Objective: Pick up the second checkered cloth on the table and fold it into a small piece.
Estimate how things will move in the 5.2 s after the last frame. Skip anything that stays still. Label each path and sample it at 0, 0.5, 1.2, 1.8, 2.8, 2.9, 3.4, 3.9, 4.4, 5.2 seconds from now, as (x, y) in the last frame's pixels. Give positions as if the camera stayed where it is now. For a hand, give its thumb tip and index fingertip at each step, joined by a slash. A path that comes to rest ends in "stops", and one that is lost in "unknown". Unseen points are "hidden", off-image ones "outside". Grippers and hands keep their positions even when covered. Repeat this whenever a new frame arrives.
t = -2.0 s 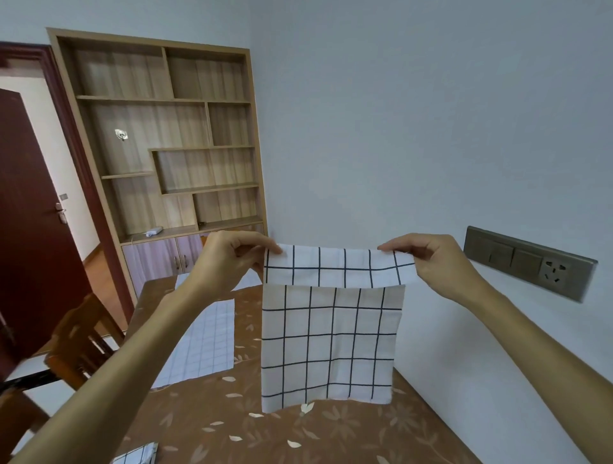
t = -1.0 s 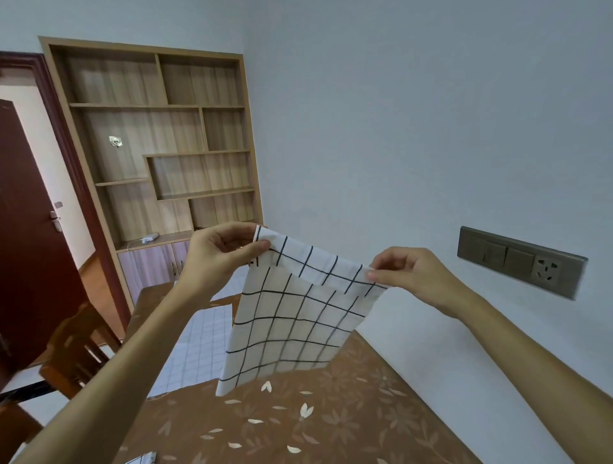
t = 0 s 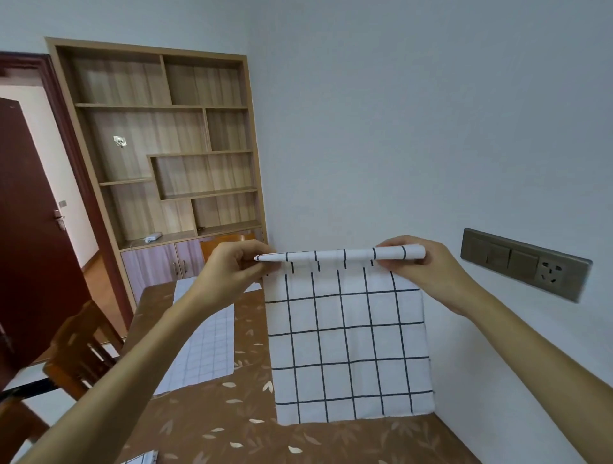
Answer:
white checkered cloth: (347, 330) (341, 331) (344, 316) (349, 313) (329, 307) (330, 307) (325, 312) (322, 294) (326, 290) (321, 297)
left hand: (273, 264)/(282, 257) (272, 273)/(280, 263) (318, 282)/(315, 272) (324, 292)/(315, 284) (264, 279)/(275, 269) (258, 280)/(276, 271) (253, 263)/(272, 275) (263, 266)/(266, 249) (266, 289)/(269, 267) (237, 278)/(257, 295)
right hand: (382, 258)/(377, 252) (386, 274)/(378, 261) (366, 265)/(358, 268) (360, 268)/(361, 267) (382, 270)/(375, 258) (387, 271)/(377, 258) (390, 278)/(378, 281) (380, 250)/(355, 260) (368, 277)/(362, 258) (392, 265)/(374, 280)

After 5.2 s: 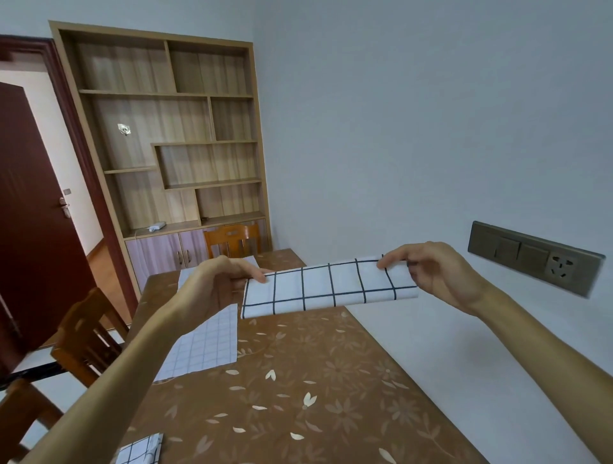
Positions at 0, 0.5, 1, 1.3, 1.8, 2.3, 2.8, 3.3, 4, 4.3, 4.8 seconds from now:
white checkered cloth: (329, 286) (339, 327) (340, 297) (342, 288) (333, 294) (331, 333) (329, 385) (325, 430) outside outside outside
left hand: (244, 265)/(265, 283) (338, 291)/(339, 292) (337, 276)/(333, 270) (346, 299)/(341, 279) (310, 289)/(322, 288) (320, 309)/(321, 302) (317, 358)/(314, 361) (300, 426)/(299, 430) outside outside outside
right hand: (401, 256)/(382, 270) (346, 265)/(342, 228) (341, 254)/(340, 274) (350, 242)/(365, 274) (349, 287)/(333, 279) (332, 300)/(330, 289) (322, 357)/(321, 370) (339, 404)/(337, 405) outside/(341, 462) outside outside

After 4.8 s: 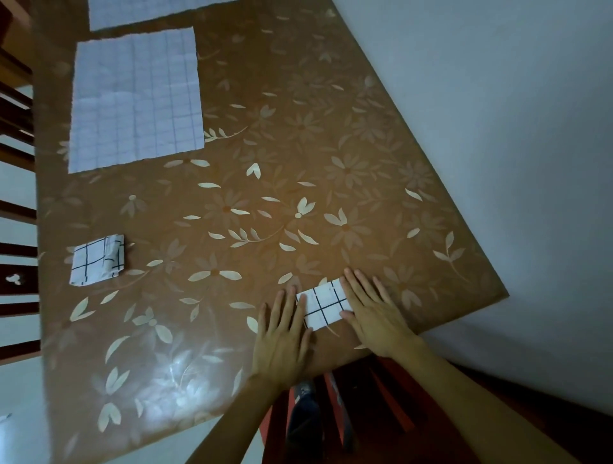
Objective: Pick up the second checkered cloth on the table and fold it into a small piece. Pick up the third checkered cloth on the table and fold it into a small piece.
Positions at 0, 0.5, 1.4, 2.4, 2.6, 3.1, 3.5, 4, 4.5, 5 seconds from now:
left hand: (307, 329)/(299, 299) (306, 315)/(307, 298) outside outside outside outside outside outside outside outside
right hand: (343, 310)/(347, 282) (365, 330)/(368, 300) unknown

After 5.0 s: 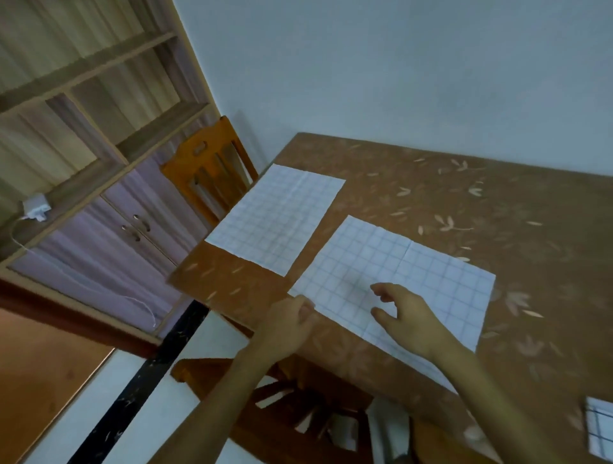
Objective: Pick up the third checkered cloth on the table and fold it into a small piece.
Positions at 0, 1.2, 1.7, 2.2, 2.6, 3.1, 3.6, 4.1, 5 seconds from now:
white checkered cloth: (397, 289) (392, 288) (401, 283) (418, 252) (399, 191) (365, 161) (306, 150) (306, 180) (300, 175)
left hand: (316, 313)/(314, 302) (329, 287)/(333, 281) (320, 269)/(332, 236) (338, 216)/(332, 216) (274, 113)/(280, 144) (282, 115)/(295, 116) (229, 92)/(251, 96) (199, 100)/(210, 96) (178, 114)/(170, 110)
right hand: (374, 309)/(372, 287) (336, 306)/(348, 278) (368, 269)/(354, 272) (464, 193)/(444, 194) (486, 69)/(471, 70) (466, 37)/(487, 72) (327, 191)/(381, 131) (371, 134)/(372, 123) (342, 112)/(343, 104)

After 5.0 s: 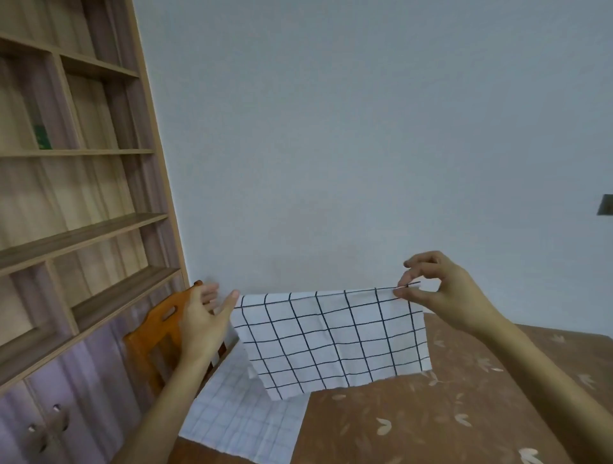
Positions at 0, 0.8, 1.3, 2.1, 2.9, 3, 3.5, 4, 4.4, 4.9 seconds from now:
white checkered cloth: (333, 340) (343, 359) (356, 333) (380, 336) (350, 335) (353, 334) (359, 339) (360, 326) (369, 327) (355, 324)
left hand: (239, 292)/(226, 288) (308, 294)/(306, 282) (298, 290)/(305, 275) (286, 271)/(297, 256) (299, 276)/(304, 267) (298, 279)/(304, 267) (301, 296)/(303, 279) (302, 301)/(305, 284) (307, 308)/(313, 285) (300, 294)/(308, 283)
right hand: (395, 294)/(400, 289) (392, 291)/(390, 284) (387, 294)/(380, 297) (426, 280)/(420, 281) (404, 320)/(396, 312) (405, 311)/(396, 304) (404, 309)/(393, 307) (415, 309)/(406, 301) (418, 295)/(412, 288) (414, 305)/(406, 286)

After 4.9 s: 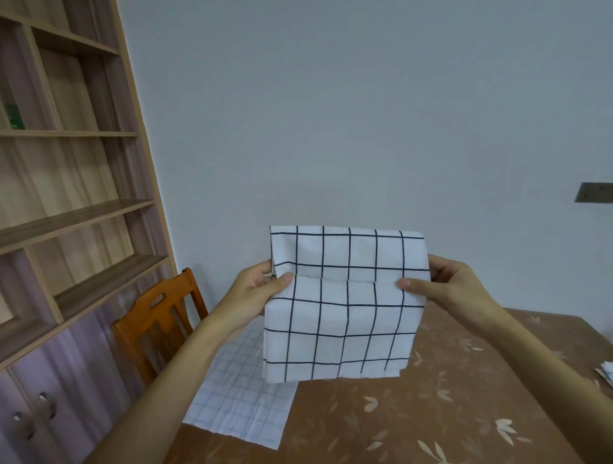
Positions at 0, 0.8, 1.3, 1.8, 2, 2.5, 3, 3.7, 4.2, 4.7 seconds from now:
white checkered cloth: (345, 303) (343, 314) (348, 301) (350, 307) (352, 298) (354, 299) (360, 295) (373, 330) (350, 324) (354, 301)
left hand: (290, 275)/(299, 265) (290, 277)/(290, 270) (298, 279)/(298, 259) (296, 291)/(300, 267) (292, 296)/(298, 268) (293, 288)/(302, 267) (293, 283)/(299, 270) (349, 311)/(343, 280) (356, 310)/(356, 298) (351, 290)/(350, 275)
right hand: (401, 284)/(394, 266) (423, 267)/(403, 259) (391, 290)/(381, 282) (396, 289)/(385, 290) (402, 288)/(394, 280) (408, 285)/(394, 288) (407, 294)/(396, 287) (396, 297)/(385, 303) (384, 266)/(377, 256) (381, 279)/(371, 286)

